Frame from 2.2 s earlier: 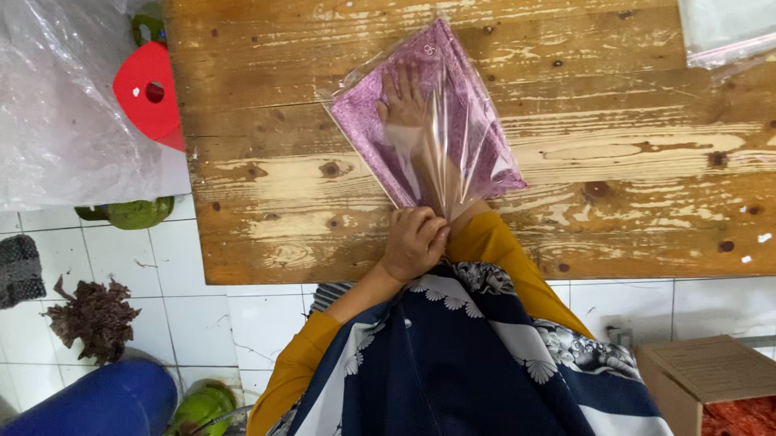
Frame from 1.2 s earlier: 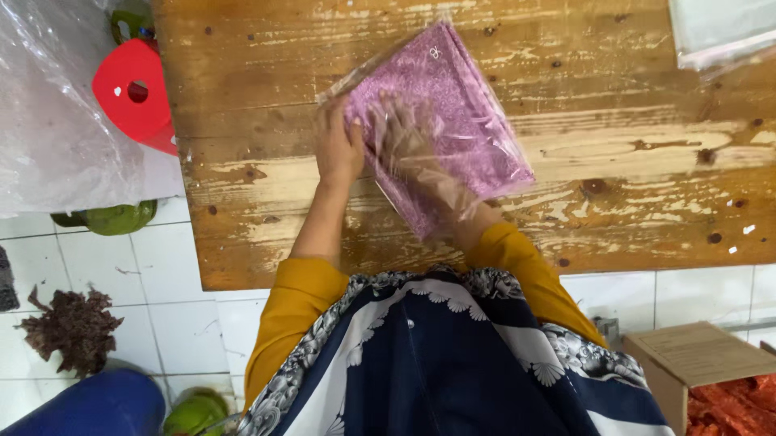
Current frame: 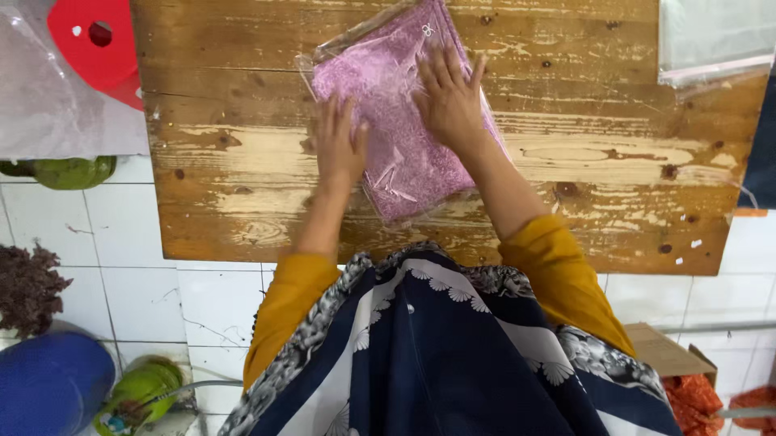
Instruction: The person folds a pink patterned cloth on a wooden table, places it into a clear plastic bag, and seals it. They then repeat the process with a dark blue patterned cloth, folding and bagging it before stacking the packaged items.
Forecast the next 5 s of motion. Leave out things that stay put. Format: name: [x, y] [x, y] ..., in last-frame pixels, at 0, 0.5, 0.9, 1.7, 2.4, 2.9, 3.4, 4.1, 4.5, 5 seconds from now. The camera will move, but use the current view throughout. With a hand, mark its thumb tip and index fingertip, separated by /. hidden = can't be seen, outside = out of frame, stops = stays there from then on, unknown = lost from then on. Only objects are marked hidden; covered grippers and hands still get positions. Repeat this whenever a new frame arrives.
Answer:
pink patterned cloth in a clear plastic bag: [406, 111] [407, 124] [409, 123] [402, 121] [399, 123] [393, 132] [379, 154] [402, 162] [391, 156] [385, 194]
left hand: [372, 123]/[358, 92] [371, 129]/[357, 101] [338, 146]/[318, 123] [388, 205]/[371, 179] [365, 210]/[355, 194] [358, 195]/[356, 179] [371, 192]/[341, 163] [358, 177]/[331, 152] [363, 232]/[350, 223] [305, 243]/[307, 233]
right hand: [415, 92]/[421, 59] [399, 82]/[410, 44] [385, 136]/[384, 95] [390, 154]/[389, 117] [352, 185]/[366, 163] [441, 109]/[432, 112] [437, 148]/[428, 125] [444, 125]/[454, 86] [468, 157]/[479, 151] [464, 148]/[454, 148]

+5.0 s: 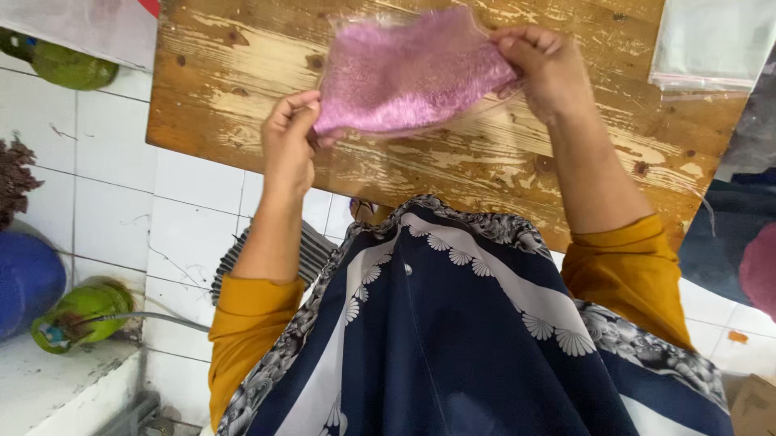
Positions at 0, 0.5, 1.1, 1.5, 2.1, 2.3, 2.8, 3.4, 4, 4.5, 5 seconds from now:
pink patterned cloth in a clear plastic bag: [412, 75] [392, 119] [416, 79] [435, 60] [447, 77] [442, 70] [440, 82] [435, 109] [417, 112] [394, 69] [394, 44]
left hand: [315, 110]/[319, 100] [241, 123]/[258, 126] [358, 171]/[349, 150] [402, 127]/[398, 95] [411, 33]/[398, 4] [431, 123]/[418, 89] [367, 155]/[357, 145] [370, 189]/[372, 188] [376, 173]/[382, 158] [366, 144]/[362, 139] [360, 142]/[355, 134]
right hand: [503, 43]/[493, 42] [535, 45]/[518, 49] [505, 117]/[503, 111] [442, 91]/[450, 51] [448, 36]/outside [446, 141]/[442, 107] [445, 123]/[446, 89] [391, 182]/[389, 179] [409, 166]/[406, 164] [374, 130]/[377, 102] [352, 49]/[356, 20]

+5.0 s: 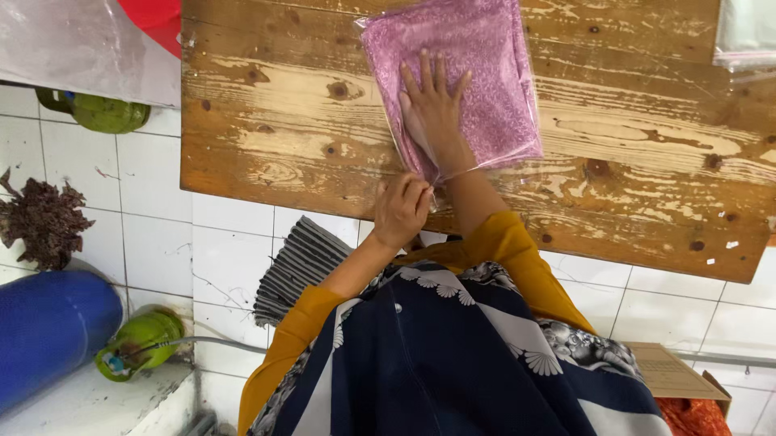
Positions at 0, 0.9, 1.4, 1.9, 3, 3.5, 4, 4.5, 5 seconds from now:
pink patterned cloth in a clear plastic bag: [452, 85] [461, 107] [453, 131] [463, 146] [451, 138] [460, 142] [471, 147] [474, 149] [484, 143]
left hand: [430, 190]/[424, 183] [402, 92]/[402, 66] [406, 209]/[407, 214] [412, 206]/[417, 213] [403, 216]/[405, 218] [434, 239]/[435, 233] [431, 242]/[431, 228] [423, 236]/[423, 231] [428, 216]/[416, 205]
right hand: [403, 93]/[404, 63] [450, 203]/[454, 173] [439, 224]/[445, 190] [428, 225]/[424, 220] outside [558, 212]/[555, 205] [551, 214]/[547, 208] [552, 198]/[548, 194] [559, 191]/[562, 187]

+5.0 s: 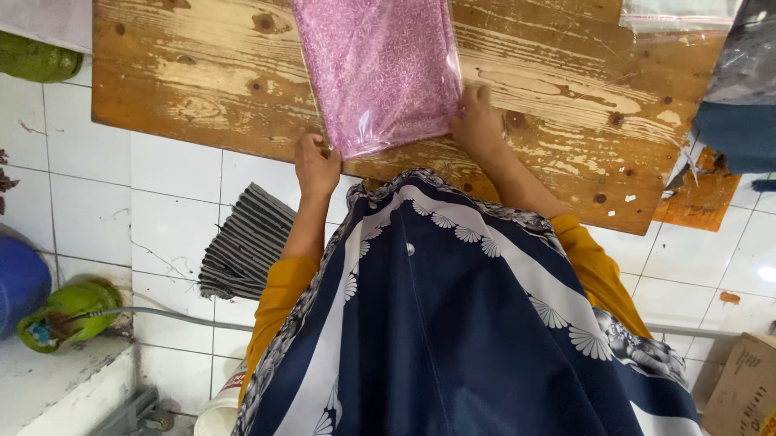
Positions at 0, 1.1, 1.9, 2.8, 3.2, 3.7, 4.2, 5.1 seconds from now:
pink patterned cloth in a clear plastic bag: [380, 67] [348, 65] [367, 82] [423, 78] [413, 99] [399, 126] [390, 83] outside
left hand: [336, 151]/[321, 140] [376, 152]/[370, 112] [368, 156]/[365, 127] [363, 138]/[362, 103] [378, 98]/[371, 66] [314, 121]/[300, 114] [313, 88]/[295, 65] [292, 45]/[272, 27]
right hand: [464, 113]/[466, 108] [383, 144]/[389, 98] [363, 84]/[353, 79] [446, 124]/[460, 95] [446, 109]/[458, 77] [459, 77]/[461, 58] [448, 73]/[446, 56] outside

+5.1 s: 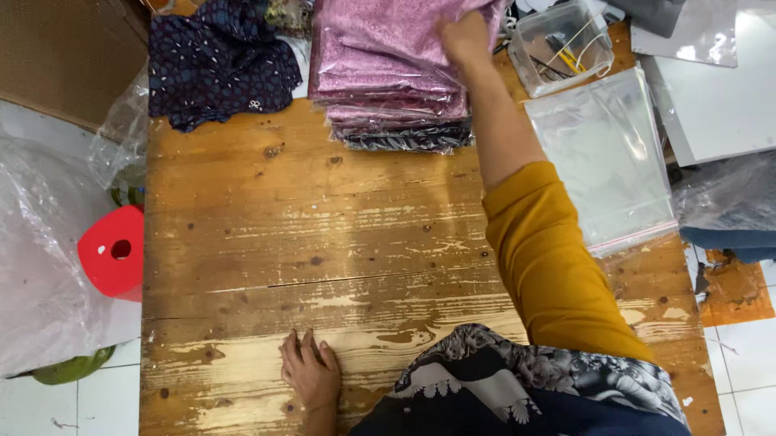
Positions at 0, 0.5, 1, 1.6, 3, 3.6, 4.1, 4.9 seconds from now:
pink patterned cloth in a clear plastic bag: [394, 30] [398, 23] [419, 16] [419, 46] [399, 178] [463, 359] [468, 364] [450, 357]
bunch of bagged pink cloths: [386, 70] [386, 70] [386, 70] [416, 71] [399, 179] [442, 325] [446, 331] [440, 344]
left hand: [324, 344]/[309, 331] [325, 340]/[310, 327] [324, 345]/[309, 331] [324, 357]/[309, 342] [300, 321]/[321, 295] [436, 345]/[432, 316] [439, 342]/[432, 314] [400, 368]/[383, 353]
right hand: [446, 24]/[452, 32] [465, 0]/outside outside [473, 50]/[479, 34] [437, 242]/[407, 218] [447, 337]/[447, 305] [486, 330]/[486, 300] [499, 355]/[505, 348]

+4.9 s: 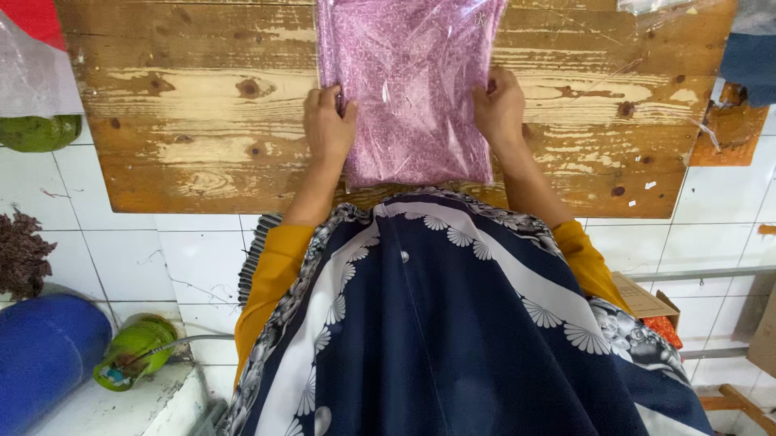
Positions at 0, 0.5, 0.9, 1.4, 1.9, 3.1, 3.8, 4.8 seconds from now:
pink patterned cloth in a clear plastic bag: [416, 87] [388, 71] [375, 48] outside outside outside hidden hidden
bunch of bagged pink cloths: [406, 85] [385, 74] [377, 56] outside outside outside hidden hidden
left hand: [357, 105]/[336, 89] [339, 122]/[323, 110] [325, 87]/[300, 52] unknown
right hand: [473, 86]/[482, 78] [454, 93]/[462, 94] [428, 53]/[430, 29] unknown

